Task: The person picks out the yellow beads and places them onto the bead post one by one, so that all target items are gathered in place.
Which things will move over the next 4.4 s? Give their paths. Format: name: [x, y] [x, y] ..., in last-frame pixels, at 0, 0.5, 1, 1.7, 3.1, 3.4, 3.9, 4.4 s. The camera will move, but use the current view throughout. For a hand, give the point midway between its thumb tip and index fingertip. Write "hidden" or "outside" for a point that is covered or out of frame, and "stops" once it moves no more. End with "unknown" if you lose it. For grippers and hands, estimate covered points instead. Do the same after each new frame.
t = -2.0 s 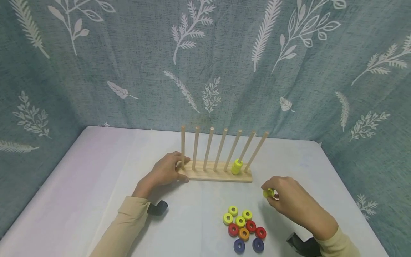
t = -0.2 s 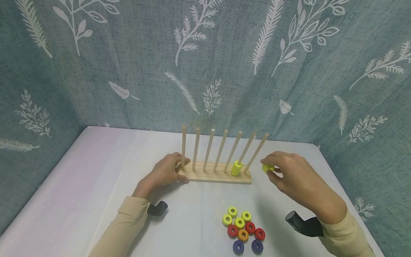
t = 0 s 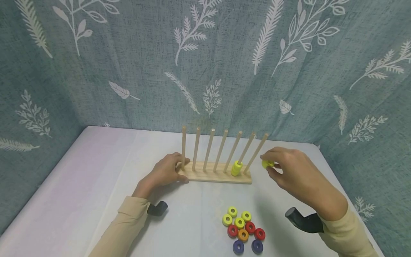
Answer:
yellow ring bead: [268, 163] [266, 154] [264, 144] [257, 133] [239, 161] stops
right hand: [259, 165] [256, 156] [253, 146] [248, 135] [254, 157] [249, 176] [243, 197] [237, 207]

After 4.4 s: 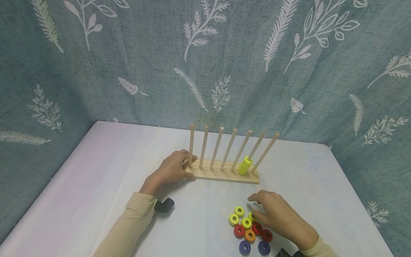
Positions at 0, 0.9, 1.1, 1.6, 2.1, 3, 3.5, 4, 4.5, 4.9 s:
yellow ring bead: [252, 216] [254, 215] [254, 215] [254, 214] [254, 213] [265, 205] [272, 196] [276, 188] [279, 185] [281, 182]
right hand: [244, 207] [242, 215] [243, 216] [244, 216] [243, 217] [252, 205] [258, 197] [262, 189] [263, 185] [266, 183]

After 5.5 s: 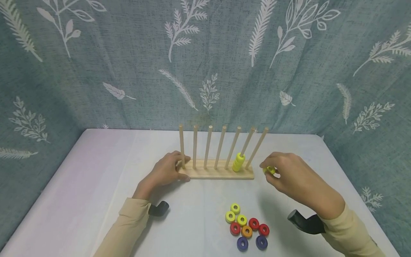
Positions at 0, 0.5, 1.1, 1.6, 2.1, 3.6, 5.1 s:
yellow ring bead: [271, 170] [269, 155] [265, 138] [257, 126] [256, 127] [242, 153] [242, 153]
right hand: [257, 172] [257, 158] [253, 140] [247, 128] [245, 128] [237, 168] [226, 211]

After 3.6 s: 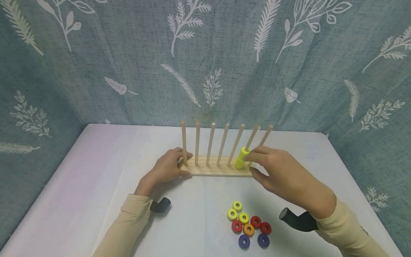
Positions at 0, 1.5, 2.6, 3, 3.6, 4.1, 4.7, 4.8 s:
yellow ring bead: [237, 206] [238, 205] [243, 200] [251, 190] [262, 175] [267, 165] [268, 152] [269, 149]
right hand: [241, 166] [228, 209] [234, 202] [241, 191] [252, 177] [257, 166] [258, 153] [259, 150]

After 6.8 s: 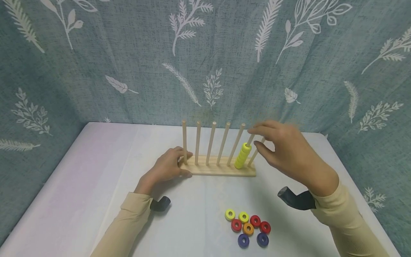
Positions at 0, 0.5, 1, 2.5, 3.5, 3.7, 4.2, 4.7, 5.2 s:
yellow ring bead: [244, 217] [244, 217] [244, 217] [244, 217] [248, 209] [250, 208] [253, 204] [258, 194] [264, 185]
right hand: [246, 139] [237, 176] [233, 202] [237, 222] [237, 211] [237, 209] [240, 206] [246, 195] [252, 187]

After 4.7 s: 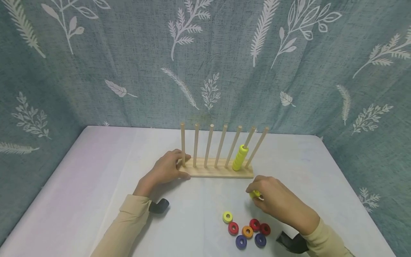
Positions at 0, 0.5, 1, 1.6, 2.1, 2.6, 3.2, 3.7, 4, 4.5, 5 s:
yellow ring bead: [255, 194] [261, 185] [263, 177] [262, 169] [257, 159] [258, 149] [259, 136] [258, 129] [256, 127] [248, 139] [245, 144]
right hand: [244, 196] [249, 188] [253, 180] [252, 171] [247, 162] [248, 152] [250, 140] [248, 132] [247, 130] [245, 130] [248, 137]

